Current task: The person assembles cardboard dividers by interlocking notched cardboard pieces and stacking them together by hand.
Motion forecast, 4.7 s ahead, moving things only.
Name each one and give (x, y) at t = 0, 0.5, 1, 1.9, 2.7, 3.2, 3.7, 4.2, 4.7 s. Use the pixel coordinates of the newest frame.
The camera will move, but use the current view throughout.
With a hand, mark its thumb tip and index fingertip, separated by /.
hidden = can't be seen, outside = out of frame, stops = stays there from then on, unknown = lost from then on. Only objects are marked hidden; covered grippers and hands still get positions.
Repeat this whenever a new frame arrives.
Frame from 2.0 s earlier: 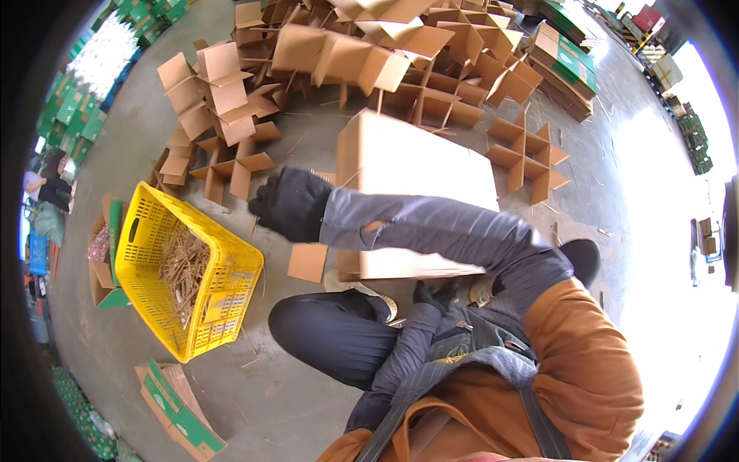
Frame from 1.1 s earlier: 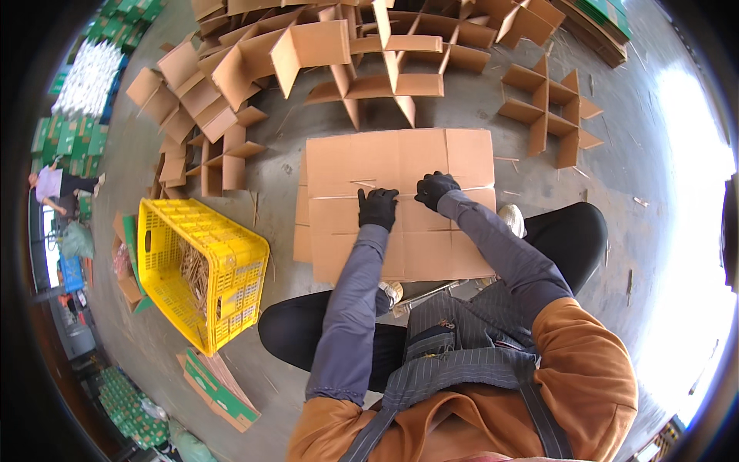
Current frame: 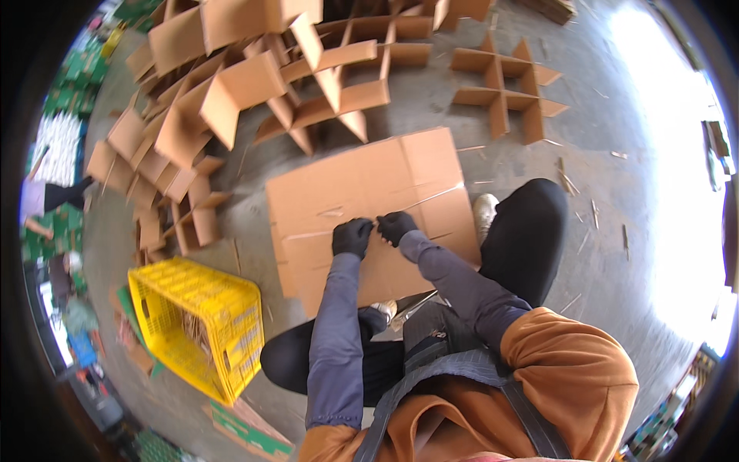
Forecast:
stack of large die-cut cardboard sheets: (372, 215) (372, 215) (372, 215) (372, 215) (372, 215) (372, 215) (399, 206) (425, 194) (464, 168)
white plastic binding strap: (375, 222) (367, 221) (344, 244) (212, 461) (225, 324) (206, 347) hidden hidden hidden
left hand: (370, 225)/(369, 222) (358, 226)/(356, 224) (339, 246)/(341, 244) outside (247, 356)/(252, 344) (192, 354)/(191, 352) (247, 293)/(249, 284) (337, 230)/(347, 228) (394, 195)/(391, 203)
right hand: (377, 218)/(377, 229) (375, 218)/(385, 217) (348, 246)/(353, 244) (237, 359)/(241, 349) (212, 306)/(220, 304) (398, 237)/(400, 236) (501, 217)/(511, 218) (530, 186)/(541, 185) (461, 178)/(476, 161)

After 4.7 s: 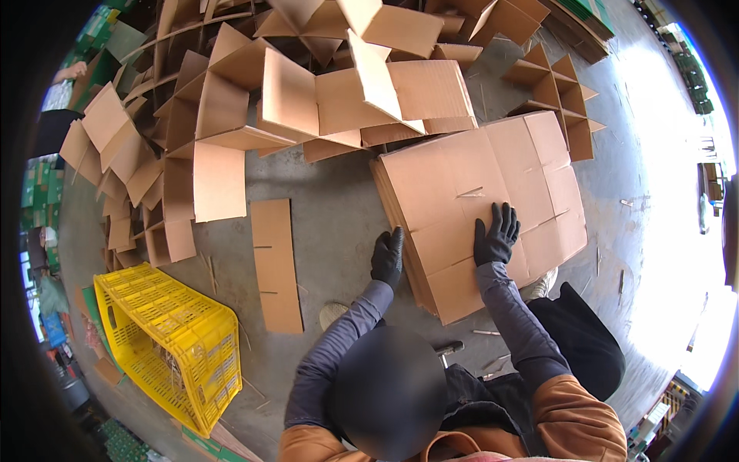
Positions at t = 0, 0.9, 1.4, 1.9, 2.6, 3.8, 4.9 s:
stack of large die-cut cardboard sheets: (483, 210) (498, 189) (495, 196) (483, 198) (475, 206) (469, 202) (485, 196)
left hand: (398, 232)/(390, 237) (393, 234)/(386, 244) (418, 222)/(410, 224) (430, 252)/(408, 245) (425, 274)/(420, 261) (443, 290)/(431, 283) (394, 157)/(374, 150)
right hand: (477, 220)/(496, 203) (475, 226)/(483, 212) (472, 223)/(480, 208) (471, 217)/(483, 200) (466, 222)/(481, 202) (469, 252)/(480, 233) (434, 189)/(435, 167)

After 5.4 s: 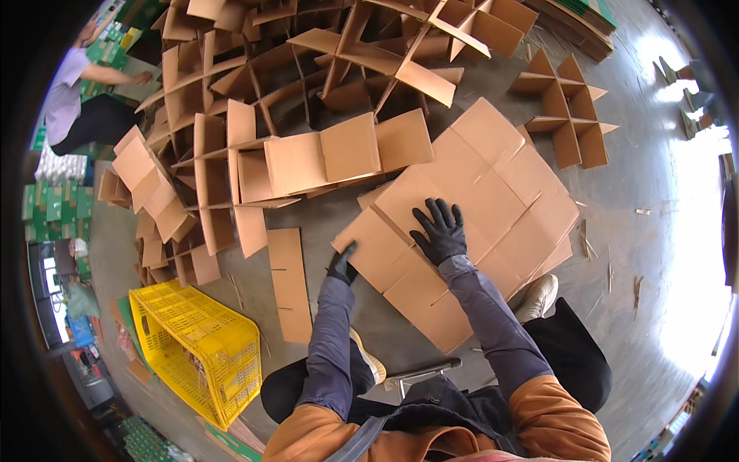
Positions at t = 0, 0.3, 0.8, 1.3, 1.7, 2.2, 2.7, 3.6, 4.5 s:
stack of large die-cut cardboard sheets: (464, 222) (469, 222) (466, 212) (461, 212) (465, 214) (465, 253) (512, 237) stops
bundle of notched cardboard strips: hidden hidden (439, 296) (430, 301) (424, 337) (357, 368) (285, 320) (323, 282) (314, 280)
left hand: (350, 235)/(353, 229) (385, 226)/(373, 225) (398, 271)/(382, 281) (396, 277)/(388, 281) (386, 333)/(382, 318) (305, 384)/(291, 361) (268, 372)/(259, 368) (317, 333)/(297, 318) (330, 311)/(312, 303)
right hand: (418, 231)/(422, 208) (404, 217)/(420, 189) (409, 229)/(420, 199) (384, 252)/(382, 225) (384, 238)/(381, 217) (395, 198)/(407, 169) (373, 277)/(376, 274) (317, 261)/(314, 245) (311, 308)/(298, 283)

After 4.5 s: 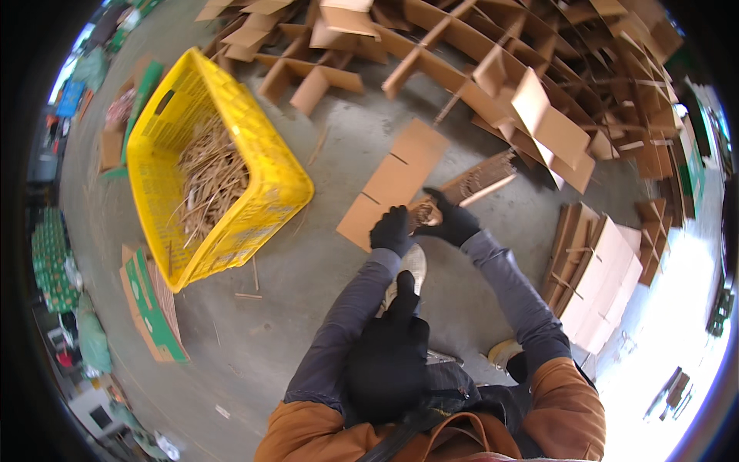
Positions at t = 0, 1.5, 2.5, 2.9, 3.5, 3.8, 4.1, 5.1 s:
bundle of notched cardboard strips: (453, 194) (473, 210) (467, 192) (404, 190) (402, 204) (402, 188) (410, 196) (420, 194)
handful of cardboard slivers: (425, 214) (452, 225) (401, 196) hidden hidden hidden hidden hidden
notched cardboard strip: hidden hidden hidden hidden (407, 206) (436, 217) (493, 242) (520, 279)
left hand: (426, 231)/(414, 211) (442, 234)/(437, 218) (430, 211)/(422, 197) (371, 219)/(354, 179) (363, 212)/(360, 207) (380, 214)/(379, 207) (358, 206)/(353, 200) (406, 207)/(400, 191)
right hand: (436, 216)/(444, 185) (439, 230)/(442, 230) (394, 212)/(395, 225) (235, 211)/(237, 181) (421, 213)/(424, 219) (444, 221)/(447, 215) (497, 247)/(499, 243) (528, 283)/(533, 279)

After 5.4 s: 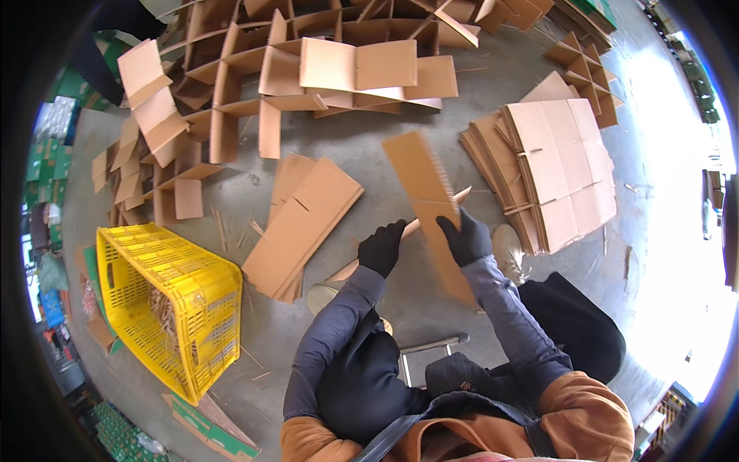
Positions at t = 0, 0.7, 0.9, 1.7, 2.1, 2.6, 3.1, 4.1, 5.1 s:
bundle of notched cardboard strips: (303, 228) (303, 228) (303, 228) (305, 222) (304, 219) (302, 226) (302, 226) (296, 224) (270, 225)
notched cardboard strip: (433, 217) (438, 250) (432, 254) (442, 239) (469, 211) (458, 205) (424, 201) (440, 205) (423, 218)
notched cardboard strip: (404, 231) (402, 245) (402, 245) (412, 238) (430, 174) (410, 171) (391, 185) (406, 196) (405, 213)
notched cardboard strip: hidden hidden hidden hidden (294, 228) (404, 254) (398, 255) (431, 251) (413, 263)
left hand: (393, 235)/(396, 223) (397, 250)/(399, 241) (399, 251)/(403, 240) (315, 232)/(284, 211) (309, 234)/(290, 225) (421, 250)/(428, 246) (428, 252)/(427, 246) (283, 256)/(260, 241) (245, 305)/(253, 302)
right hand: (446, 220)/(450, 209) (450, 249)/(460, 242) (441, 251)/(451, 244) (457, 269)/(468, 261) (474, 238)/(480, 230) (468, 228)/(478, 218) (442, 230)/(455, 221) (443, 215)/(452, 184) (278, 246)/(284, 238)

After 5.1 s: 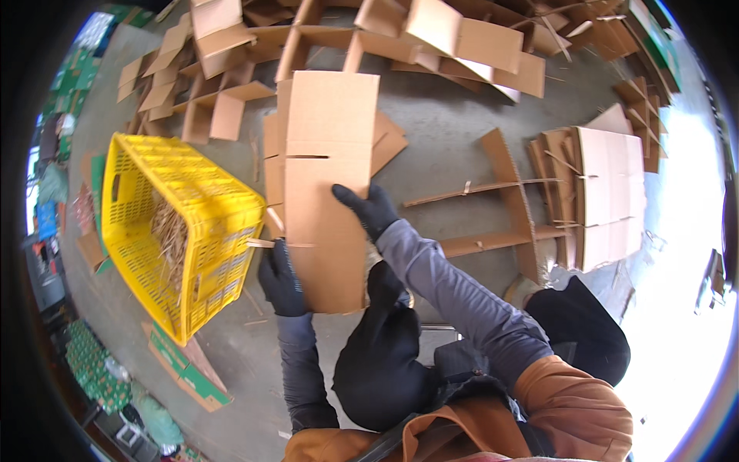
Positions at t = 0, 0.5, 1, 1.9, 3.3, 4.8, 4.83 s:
notched cardboard strip: (483, 189) (483, 189) (483, 189) (463, 195) (481, 188) hidden hidden
notched cardboard strip: (499, 240) (499, 240) (499, 240) (499, 240) (485, 254) hidden hidden
notched cardboard strip: (328, 191) (277, 169) (512, 168) (479, 223) (470, 217) hidden hidden
notched cardboard strip: hidden hidden hidden hidden (342, 129) (494, 202) (499, 201)
notched cardboard strip: hidden hidden hidden hidden hidden (314, 177) (342, 169)
left hand: (282, 244)/(289, 244) (254, 220)/(261, 223) (278, 225)/(270, 224) (462, 249)/(447, 196) (335, 184)/(318, 175) (316, 188)/(303, 180) (334, 191)/(324, 180)
right hand: (338, 187)/(341, 181) (334, 183)/(337, 169) (518, 188)/(517, 180) (475, 202)/(484, 196) (458, 195)/(470, 194) (497, 193)/(505, 181) (501, 191)/(509, 179)

